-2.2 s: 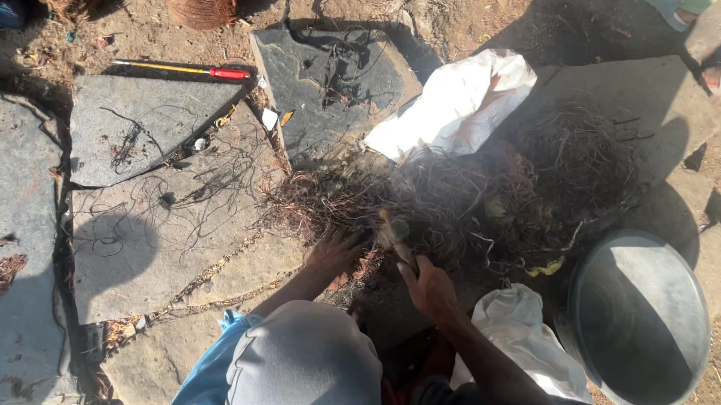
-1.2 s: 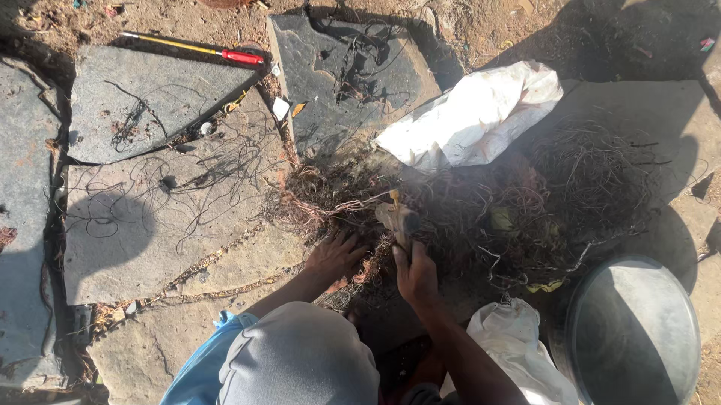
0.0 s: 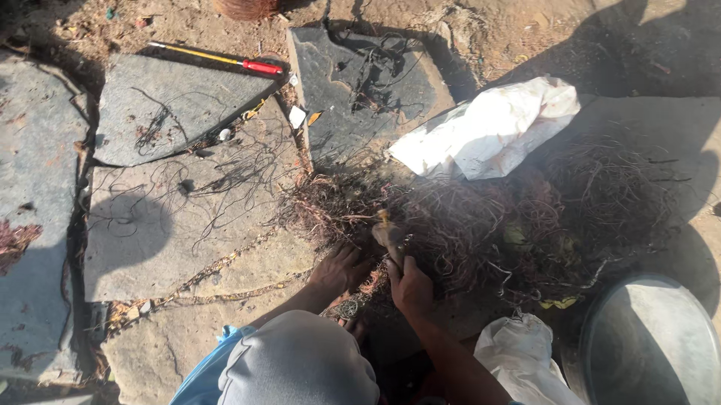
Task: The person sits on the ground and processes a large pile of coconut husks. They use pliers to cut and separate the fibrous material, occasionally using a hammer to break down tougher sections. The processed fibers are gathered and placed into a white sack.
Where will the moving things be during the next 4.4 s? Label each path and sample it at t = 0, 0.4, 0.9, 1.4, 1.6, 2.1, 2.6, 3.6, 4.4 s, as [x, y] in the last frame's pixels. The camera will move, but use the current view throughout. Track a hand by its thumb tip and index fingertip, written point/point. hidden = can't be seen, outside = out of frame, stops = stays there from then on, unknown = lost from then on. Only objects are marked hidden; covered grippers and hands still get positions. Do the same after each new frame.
hammer with wooden handle: [391, 241] [412, 259] [424, 355] [431, 322] [432, 314] [422, 351] hidden hidden hidden
tangled bundle of reddish-brown strands: [381, 250] [391, 242] [417, 254] [396, 243] [396, 240] [406, 257] [400, 270] [385, 261] [407, 260]
left hand: [362, 276]/[374, 257] [364, 269]/[369, 255] [414, 250]/[413, 227] [363, 182]/[369, 185] [357, 194]/[360, 180] [439, 206]/[436, 197] [340, 311]/[363, 293] [350, 302]/[371, 271] [361, 287]/[369, 264]
right hand: [387, 264]/[400, 264] [409, 282]/[413, 295] [412, 377]/[429, 377] [425, 355]/[432, 349] [422, 344]/[432, 341] [408, 367]/[408, 376] [385, 381]/[397, 386] [403, 249]/[414, 249] [471, 277]/[474, 269]

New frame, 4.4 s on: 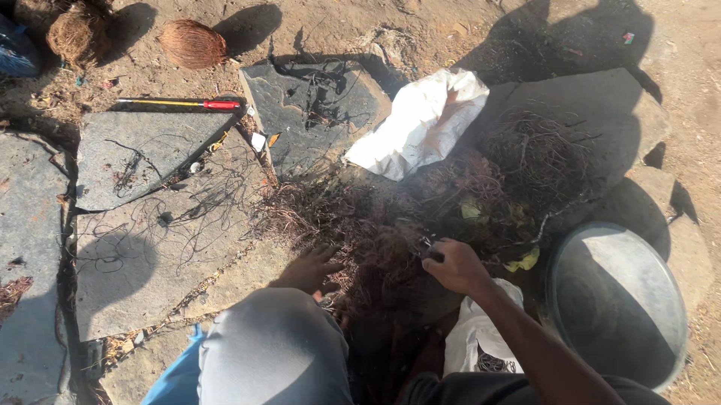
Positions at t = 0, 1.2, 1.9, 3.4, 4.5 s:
tangled bundle of reddish-brown strands: [374, 256] [387, 268] stops
left hand: [338, 291]/[343, 269] [403, 236]/[395, 237] [405, 233]/[401, 229] [394, 207]/[396, 206] [371, 248]/[393, 219]
right hand: [431, 258]/[434, 251] [427, 236]/[435, 224] [427, 230]/[430, 207] [417, 238]/[423, 220] [429, 219]/[429, 210]

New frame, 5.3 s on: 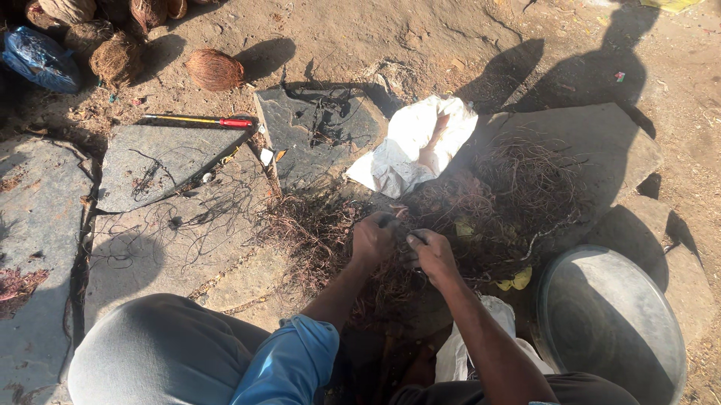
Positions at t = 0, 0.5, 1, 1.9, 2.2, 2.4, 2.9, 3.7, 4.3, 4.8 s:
tangled bundle of reddish-brown strands: [385, 270] [365, 266] [344, 254] [361, 269] [366, 266] [359, 259] [361, 257] [347, 261] [352, 255] [363, 255]
left hand: [396, 223]/[396, 222] [334, 222]/[333, 225] [324, 240]/[318, 242] [320, 210]/[319, 205] [310, 221]/[307, 221] [403, 238]/[403, 226] [308, 226]/[318, 219] [306, 272]/[308, 260] [353, 258]/[344, 257] [364, 255]/[357, 255]
right hand: [411, 239]/[406, 237] [400, 217]/[403, 205] [301, 203]/[303, 197] [407, 268]/[411, 243] [413, 274]/[415, 247] [416, 270]/[417, 249] [480, 240]/[481, 239] [371, 243]/[373, 227] [358, 265]/[358, 250] [381, 359]/[395, 351]

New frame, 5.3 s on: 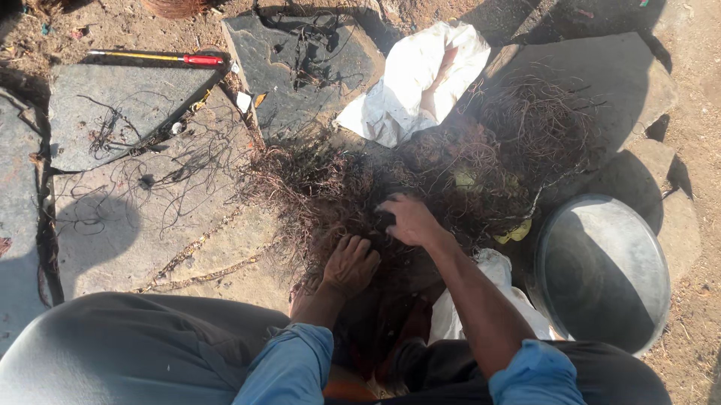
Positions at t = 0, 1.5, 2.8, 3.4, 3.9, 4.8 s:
tangled bundle of reddish-brown strands: [351, 231] [355, 210] [332, 213] stops
small blackened clump of strands: hidden [562, 180] [393, 228] [401, 221] [362, 207] [374, 202]
left hand: [377, 262]/[371, 259] [331, 225]/[309, 202] [388, 233]/[390, 220] [400, 228]/[400, 224] [371, 212]/[371, 210] [376, 214]/[378, 208]
right hand: [384, 229]/[379, 206] [556, 166]/[567, 160] [398, 233]/[401, 226] [413, 229]/[412, 209] [348, 354]/[357, 344] [409, 289]/[409, 285]

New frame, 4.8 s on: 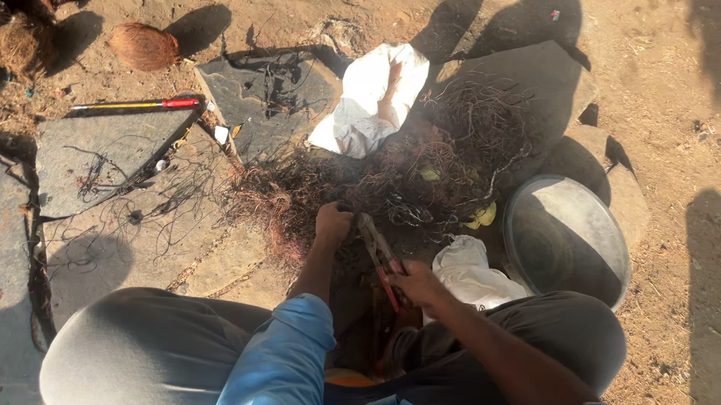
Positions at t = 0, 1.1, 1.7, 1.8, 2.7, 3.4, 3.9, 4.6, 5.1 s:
red-handled pliers: [381, 256] [384, 255] [385, 247] [384, 249] [381, 243] [381, 239] [369, 270] [394, 341] [366, 343]
small blackened clump of strands: [346, 207] [334, 199] [334, 204] [332, 202] [333, 202] [330, 200] [320, 202] [307, 206] [356, 172]
left hand: [349, 216]/[350, 212] [338, 206]/[339, 202] [336, 210]/[336, 207] [334, 206]/[335, 204] [336, 205]/[337, 204] [332, 206]/[335, 201] [298, 195]/[302, 190] [317, 210]/[315, 213] [366, 180]/[365, 177]
right hand: [384, 270]/[384, 270] [349, 285]/[354, 279] [351, 275]/[351, 270] [350, 276]/[350, 271] [351, 269]/[350, 267] [347, 256]/[362, 272] [341, 287]/[355, 302] [370, 365]/[382, 357] [366, 280]/[375, 274]

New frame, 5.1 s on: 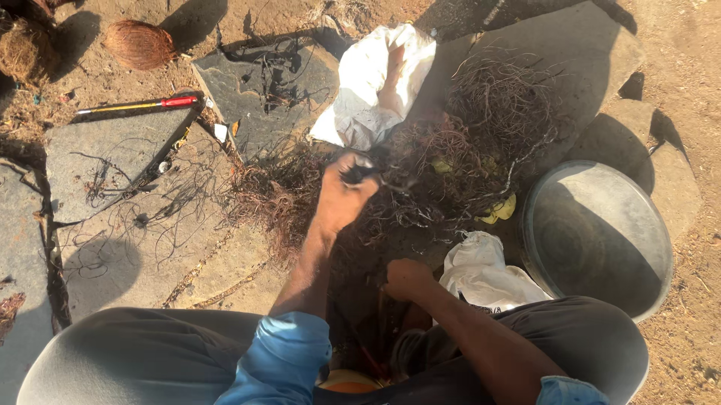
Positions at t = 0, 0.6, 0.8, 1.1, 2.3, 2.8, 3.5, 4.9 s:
tangled bundle of reddish-brown strands: [304, 205] [304, 205] [304, 205] [304, 205] [304, 205] [304, 205] [304, 205] [332, 208]
small blackened clump of strands: [360, 172] [376, 200] [405, 197] [481, 158] [459, 173] [420, 192] [380, 204] hidden
left hand: [372, 180]/[371, 177] [361, 200]/[363, 189] [398, 213]/[408, 202] [405, 201]/[400, 197] [374, 167]/[376, 163] [257, 84]/[250, 78] [175, 217]/[190, 216] [359, 218]/[338, 179]
right hand: [381, 280]/[392, 273] [405, 217]/[395, 212] [430, 194]/[418, 193] [501, 152]/[486, 147] [455, 167]/[458, 151] [415, 193]/[415, 178] [373, 214]/[373, 195] [425, 253]/[422, 250]

